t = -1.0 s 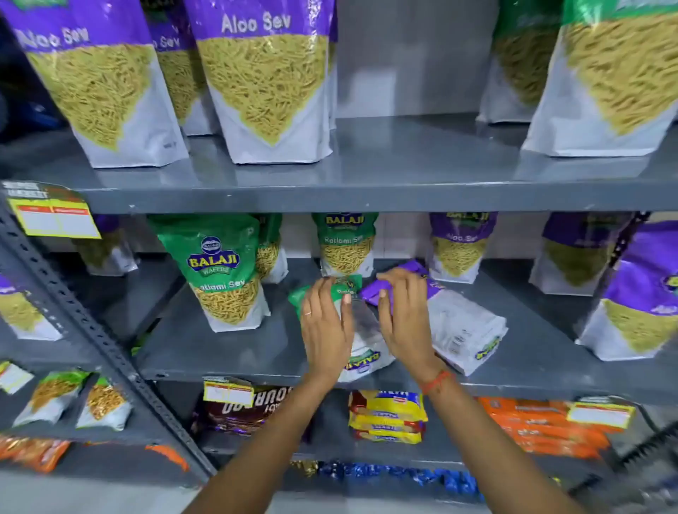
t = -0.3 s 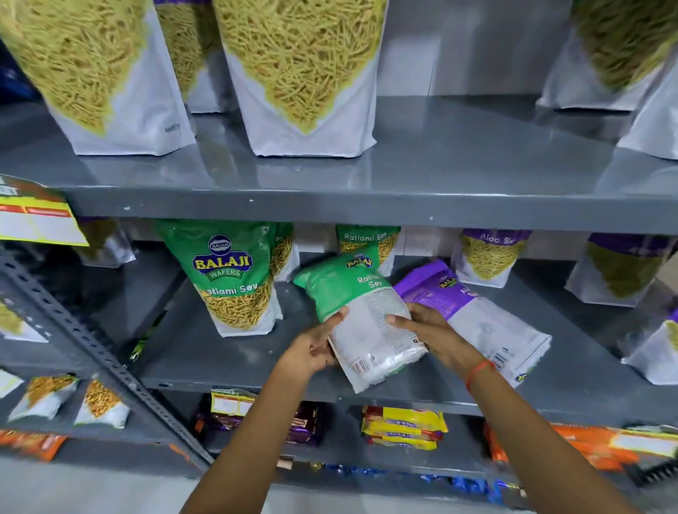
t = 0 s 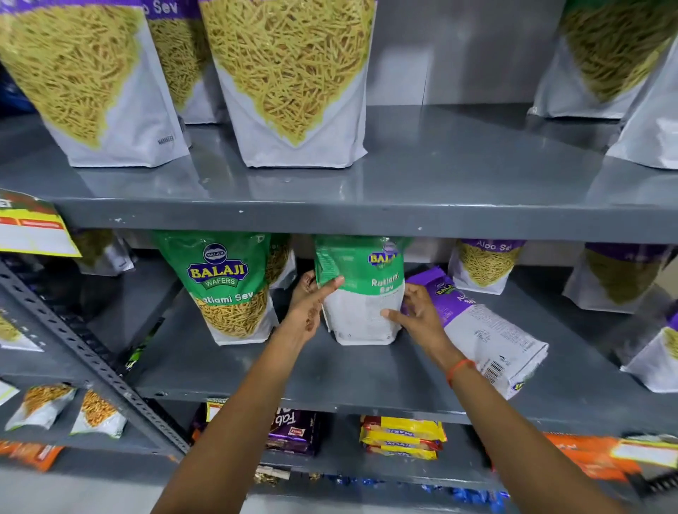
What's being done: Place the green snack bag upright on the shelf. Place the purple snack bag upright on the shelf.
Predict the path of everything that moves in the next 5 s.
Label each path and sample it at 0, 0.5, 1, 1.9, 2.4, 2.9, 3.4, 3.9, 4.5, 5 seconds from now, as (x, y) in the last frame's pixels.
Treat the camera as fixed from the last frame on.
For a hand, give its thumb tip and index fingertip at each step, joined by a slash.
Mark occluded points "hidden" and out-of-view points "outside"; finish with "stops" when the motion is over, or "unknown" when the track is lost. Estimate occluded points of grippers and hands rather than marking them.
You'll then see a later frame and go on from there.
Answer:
purple Balaji Aloo Sev bag: (477, 331) (477, 331) (477, 331) (484, 336) (525, 316) (530, 296) (515, 295) (517, 296) (546, 289) (546, 289)
purple Balaji Aloo Sev bag: (659, 353) (659, 353) (659, 353) (659, 353) (659, 353) (659, 353) (659, 353) (659, 353) outside outside
left hand: (343, 286)/(341, 271) (387, 330)/(346, 300) (332, 301)/(339, 292) (450, 326)/(454, 348) (476, 302)/(484, 302) (528, 338)/(515, 318) (511, 320)/(486, 296) (512, 309)/(479, 276) outside/(626, 337) outside/(676, 394)
right hand: (385, 320)/(395, 294) (358, 364)/(361, 332) (366, 336)/(386, 293) (504, 320)/(506, 336) (544, 327)/(539, 313) (533, 340)/(551, 322) (526, 360)/(526, 326) (540, 331)/(564, 307) outside outside

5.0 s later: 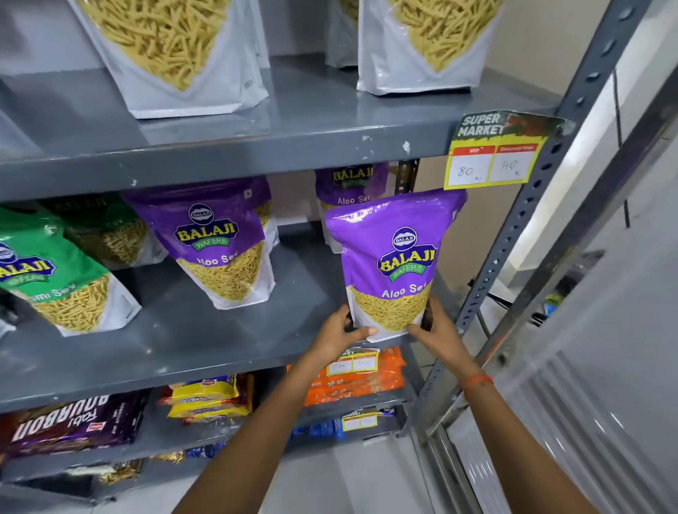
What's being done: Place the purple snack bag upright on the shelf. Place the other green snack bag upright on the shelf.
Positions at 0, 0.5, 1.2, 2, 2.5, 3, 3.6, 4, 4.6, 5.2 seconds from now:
green Balaji Ratlami Sev bag: (48, 276) (48, 276) (48, 276) (48, 276) (48, 276) (55, 270) (58, 317) (6, 327) (11, 326) (11, 326)
purple Balaji Aloo Sev bag: (214, 243) (214, 243) (228, 246) (239, 282) (234, 289) stops
left hand: (372, 335)/(364, 311) (372, 330)/(364, 301) (217, 299)/(208, 271) (221, 354)/(220, 325) (165, 341)/(142, 296) (51, 334)/(24, 297) (39, 389)/(42, 364) outside outside outside
right hand: (401, 323)/(412, 294) (396, 330)/(411, 297) (248, 288)/(277, 257) (263, 344)/(270, 321) (215, 340)/(243, 307) (81, 323)/(120, 282) (89, 386)/(109, 360) (37, 381)/(84, 346) outside outside

